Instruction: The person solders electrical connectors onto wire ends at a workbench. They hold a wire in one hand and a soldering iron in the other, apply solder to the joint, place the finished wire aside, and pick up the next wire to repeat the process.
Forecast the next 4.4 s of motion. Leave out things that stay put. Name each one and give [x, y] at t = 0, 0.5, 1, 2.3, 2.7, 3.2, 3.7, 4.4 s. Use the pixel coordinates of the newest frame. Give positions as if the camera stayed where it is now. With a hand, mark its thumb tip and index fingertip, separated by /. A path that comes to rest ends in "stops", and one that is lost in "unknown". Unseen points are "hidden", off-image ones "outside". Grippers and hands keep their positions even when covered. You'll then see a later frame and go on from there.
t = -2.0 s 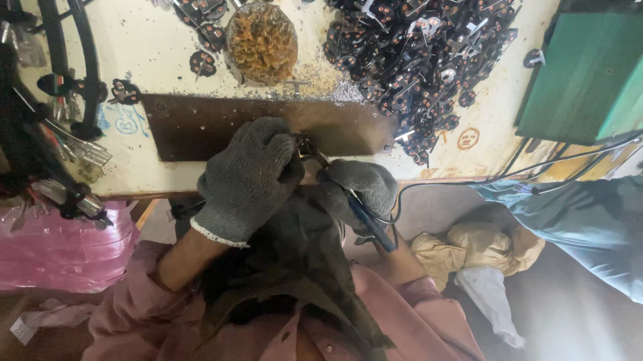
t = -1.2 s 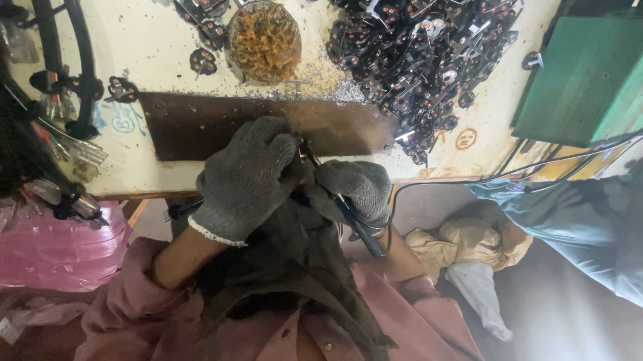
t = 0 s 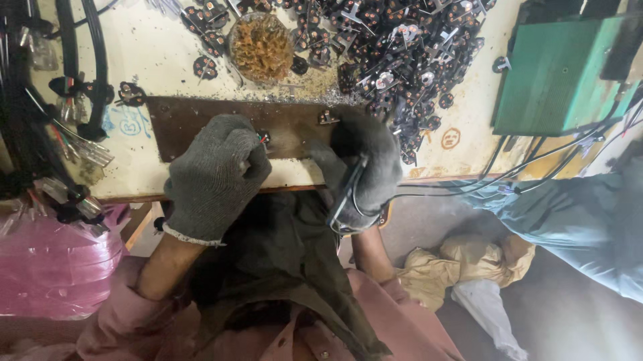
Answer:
blue-handled soldering iron: [354, 180] [348, 181] [328, 203] [367, 167] [362, 165] [294, 196] [315, 184] [358, 192]
black cable with red and green wires: hidden hidden hidden hidden hidden [211, 191] [238, 183] [270, 173]
small round black connector: [328, 117] [326, 134] [324, 148] hidden [319, 127] stops
left hand: [256, 143]/[250, 151] [259, 151]/[252, 150] [261, 157]/[253, 147] [347, 106]/[364, 57] [31, 97]/outside [210, 206]/[211, 181] [229, 196]/[231, 183] [270, 191]/[265, 167]
right hand: [314, 139]/[342, 119] [328, 151]/[333, 129] [318, 176]/[317, 155] [340, 145]/[353, 130] [328, 140]/[342, 123] [253, 166]/[272, 153] [258, 178]/[274, 148] [301, 184]/[297, 175]

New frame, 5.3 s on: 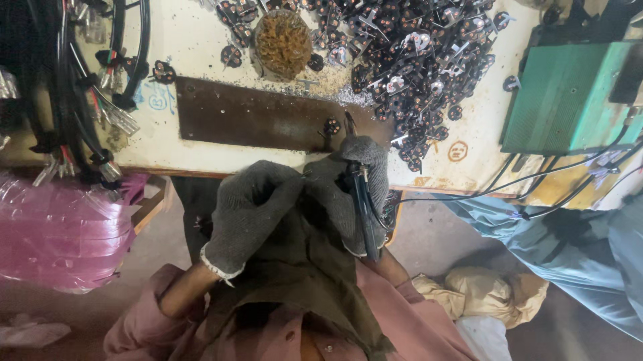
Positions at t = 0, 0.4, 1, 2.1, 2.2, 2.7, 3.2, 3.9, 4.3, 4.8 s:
blue-handled soldering iron: [360, 191] [373, 188] [343, 180] [347, 205] [347, 204] [348, 203] [342, 204] [350, 206] [369, 186] [339, 177]
black cable with red and green wires: [299, 178] [272, 135] [280, 144] [301, 154] [303, 156] [303, 153] [303, 154] [302, 155] [299, 158] [297, 161]
small round black connector: [331, 127] [331, 127] [309, 138] [309, 141] [309, 141] [308, 139] [307, 140] [307, 141] [305, 145] [302, 148]
left hand: [292, 185]/[294, 180] [279, 135]/[272, 132] [277, 152]/[273, 142] [305, 158]/[300, 147] [308, 162]/[305, 146] [306, 163]/[302, 151] [305, 169]/[305, 146] [306, 168]/[304, 148] [301, 162]/[298, 153] [300, 175]/[298, 154]
right hand: [320, 176]/[326, 156] [334, 150]/[347, 154] [320, 146]/[327, 128] [320, 193]/[329, 177] [321, 195]/[329, 177] [325, 188]/[331, 174] [320, 193]/[329, 181] [328, 191]/[330, 177] [348, 185]/[350, 178] [338, 142]/[344, 121]

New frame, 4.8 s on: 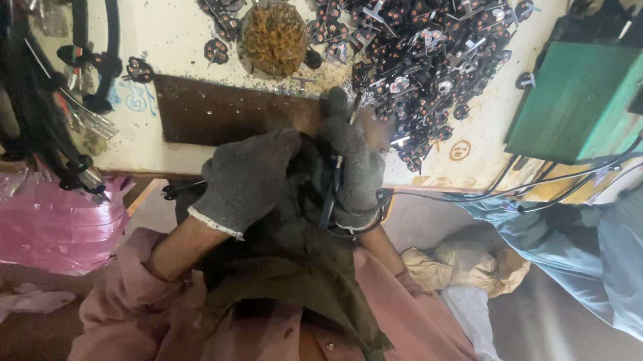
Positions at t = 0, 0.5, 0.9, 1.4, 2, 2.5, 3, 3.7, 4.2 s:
blue-handled soldering iron: [336, 172] [334, 193] [341, 190] [349, 186] [351, 185] [356, 185] [372, 184] [335, 182] [337, 182]
black cable with red and green wires: [291, 155] [286, 155] [283, 155] [288, 155] [293, 158] [298, 159] [232, 22] [299, 172] [300, 148]
small round black connector: [297, 145] [293, 149] [284, 121] [287, 130] [287, 136] [288, 137] [224, 8] [298, 149] [303, 139]
left hand: [295, 170]/[293, 148] [284, 161]/[280, 157] [276, 170]/[290, 152] [290, 165]/[286, 156] [291, 169]/[288, 162] [292, 171]/[292, 161] [254, 56]/[245, 55] [292, 179]/[295, 167] [291, 155]/[290, 144]
right hand: [335, 136]/[342, 112] [301, 170]/[311, 149] [301, 173]/[319, 151] [308, 162]/[319, 148] [314, 158]/[328, 147] [320, 162]/[348, 144] [340, 147]/[350, 146] [320, 161]/[317, 143] [315, 158]/[318, 139]

